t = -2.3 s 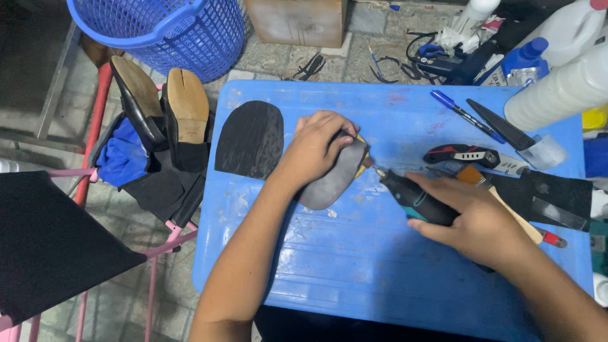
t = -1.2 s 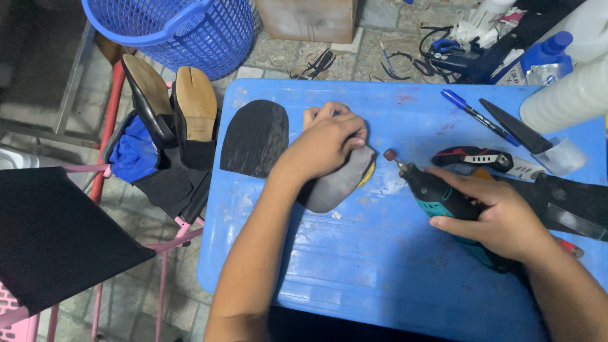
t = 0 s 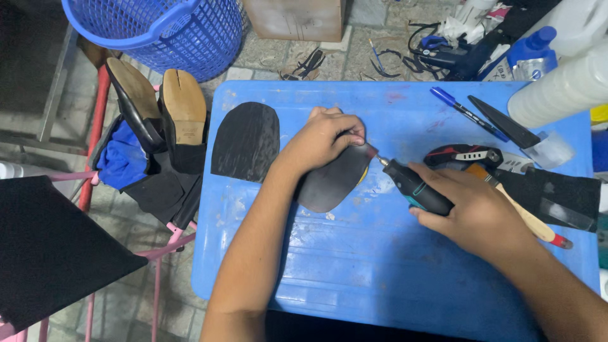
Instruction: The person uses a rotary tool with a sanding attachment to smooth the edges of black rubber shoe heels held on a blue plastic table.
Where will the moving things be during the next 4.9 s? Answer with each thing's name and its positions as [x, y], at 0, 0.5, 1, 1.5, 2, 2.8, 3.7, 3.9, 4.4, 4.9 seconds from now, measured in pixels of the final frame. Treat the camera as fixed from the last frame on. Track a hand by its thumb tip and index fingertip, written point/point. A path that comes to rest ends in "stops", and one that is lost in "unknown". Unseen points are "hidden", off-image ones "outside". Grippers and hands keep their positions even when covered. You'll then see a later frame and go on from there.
black and teal rotary tool: [432, 198] [430, 207] [420, 219] [421, 223] [414, 232] [430, 213] [434, 210] [423, 203] [435, 199] [440, 203]
black rubber sole piece: [334, 173] [334, 172] [334, 171] [333, 170] [333, 171] [335, 166] [328, 160] [330, 156] [340, 160] [343, 163]
left hand: [360, 142]/[359, 140] [360, 142]/[358, 140] [361, 140]/[358, 138] [360, 140]/[358, 137] [362, 140]/[359, 136] [359, 129]/[357, 126] [351, 123]/[355, 121] [352, 118]/[354, 117] [364, 121]/[364, 121] [371, 122]/[367, 122]
right hand: [412, 217]/[411, 164] [414, 226]/[407, 174] [406, 237]/[394, 184] [405, 236]/[397, 186] [399, 247]/[389, 194] [416, 230]/[411, 177] [413, 229]/[409, 172] [406, 221]/[398, 165] [416, 223]/[414, 165] [425, 227]/[417, 173]

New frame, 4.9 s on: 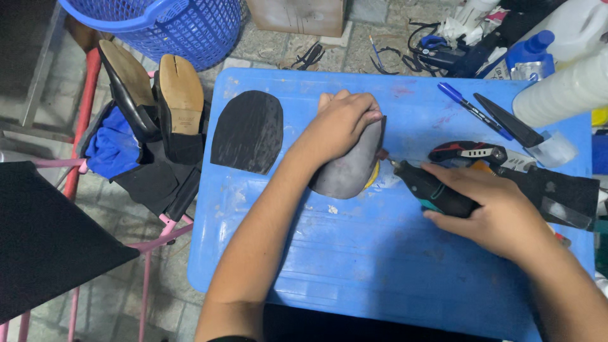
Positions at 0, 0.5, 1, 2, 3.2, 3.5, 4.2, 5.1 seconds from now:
black and teal rotary tool: [447, 197] [451, 197] [453, 192] [431, 194] [425, 203] [421, 210] [428, 200] [413, 214]
black rubber sole piece: [349, 156] [352, 155] [349, 146] [343, 136] [346, 134] stops
left hand: [379, 115]/[374, 115] [378, 122]/[361, 94] [339, 148]/[317, 117] [329, 129]/[317, 109] [328, 124]/[319, 104] [329, 124]/[320, 103] [332, 126]/[317, 110] [328, 122]/[313, 107]
right hand: [430, 220]/[425, 167] [435, 219]/[430, 166] [434, 213]/[432, 158] [416, 213]/[411, 161] [410, 217]/[407, 169] [408, 224]/[402, 178] [412, 215]/[411, 165] [402, 230]/[394, 180]

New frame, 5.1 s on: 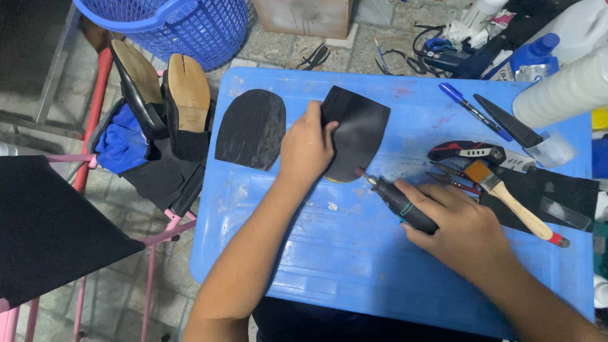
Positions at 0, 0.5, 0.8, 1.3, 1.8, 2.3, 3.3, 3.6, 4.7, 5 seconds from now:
black and teal rotary tool: [418, 216] [418, 216] [425, 209] [438, 199] [433, 199] [426, 192] [413, 211] [420, 203] [419, 200] [426, 188]
black rubber sole piece: [352, 133] [350, 130] [347, 129] [346, 136] [330, 148] stops
left hand: [334, 124]/[320, 109] [332, 121]/[315, 109] [330, 120]/[314, 109] [332, 125]/[320, 106] [315, 127]/[309, 123] [317, 134]/[310, 116] [341, 140]/[309, 124] stops
right hand: [407, 232]/[399, 181] [406, 228]/[402, 181] [410, 220]/[409, 173] [419, 217]/[421, 164] [415, 217]/[415, 165] [409, 209]/[409, 157] [403, 226]/[393, 178] [408, 217]/[402, 167] [408, 215]/[403, 163] [412, 206]/[413, 154]

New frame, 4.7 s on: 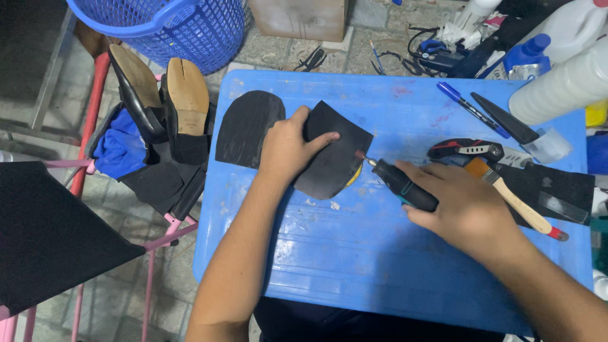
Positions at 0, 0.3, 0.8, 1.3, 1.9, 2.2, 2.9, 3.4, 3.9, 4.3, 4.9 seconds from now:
black and teal rotary tool: [419, 197] [425, 185] [416, 193] [419, 194] [425, 182] [419, 184] [415, 190] [416, 188] [418, 187] [414, 200] [432, 194]
left hand: [340, 136]/[310, 122] [341, 137]/[309, 123] [340, 135]/[309, 122] [338, 133]/[309, 121] [339, 134]/[310, 119] [338, 133]/[309, 120] [339, 133]/[309, 121] [338, 133]/[310, 120] [338, 133]/[309, 119] [339, 132]/[310, 120] [349, 133]/[324, 119]
right hand: [409, 212]/[402, 160] [412, 202]/[412, 151] [402, 208]/[403, 158] [405, 210]/[406, 162] [410, 198]/[413, 145] [406, 198]/[410, 148] [402, 206]/[401, 154] [405, 203]/[403, 153] [406, 199]/[407, 152] [403, 214]/[397, 163] [414, 210]/[412, 155]

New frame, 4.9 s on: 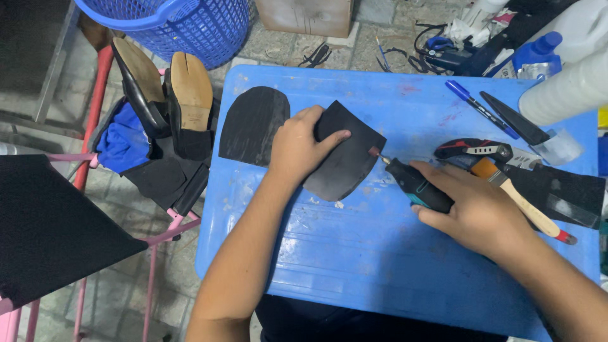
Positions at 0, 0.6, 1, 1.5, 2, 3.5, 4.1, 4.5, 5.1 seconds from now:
black and teal rotary tool: [432, 196] [426, 202] [423, 202] [416, 211] [419, 204] [422, 204] [423, 209] [421, 208] [416, 221]
left hand: [349, 134]/[324, 119] [348, 133]/[321, 128] [345, 133]/[321, 128] [344, 134]/[322, 127] [344, 135]/[319, 129] [342, 123]/[313, 123] stops
right hand: [414, 212]/[412, 156] [409, 219]/[405, 164] [408, 221]/[404, 168] [403, 227]/[396, 171] [403, 221]/[400, 168] [409, 218]/[401, 167] [409, 223]/[402, 171] [408, 222]/[401, 170] [402, 236]/[391, 180]

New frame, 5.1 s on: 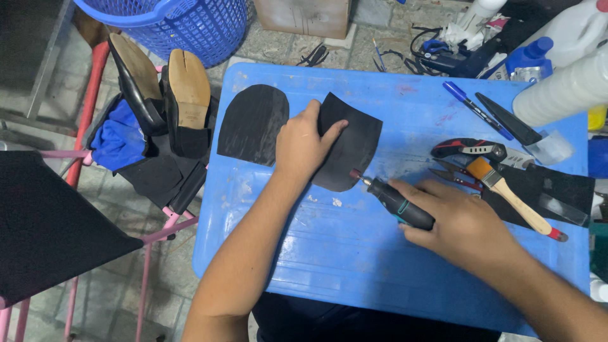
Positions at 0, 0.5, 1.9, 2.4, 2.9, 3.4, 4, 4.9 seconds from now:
black and teal rotary tool: [415, 217] [435, 203] [455, 147] [445, 165] [450, 197] [447, 185] [431, 196] [451, 185]
black rubber sole piece: [345, 143] [344, 139] [346, 125] [346, 125] [349, 133] [354, 133] [351, 134] [361, 131]
left hand: [346, 123]/[318, 117] [348, 120]/[320, 114] [419, 217]/[412, 184] [421, 225]/[411, 201] [354, 135]/[323, 99] [354, 122]/[338, 104] [353, 120]/[338, 104] [364, 122]/[344, 100]
right hand: [401, 232]/[391, 177] [417, 219]/[413, 164] [461, 113]/[433, 106] [453, 133]/[423, 130] [433, 202]/[428, 165] [421, 200]/[411, 154] [410, 211]/[396, 163] [424, 199]/[421, 152]

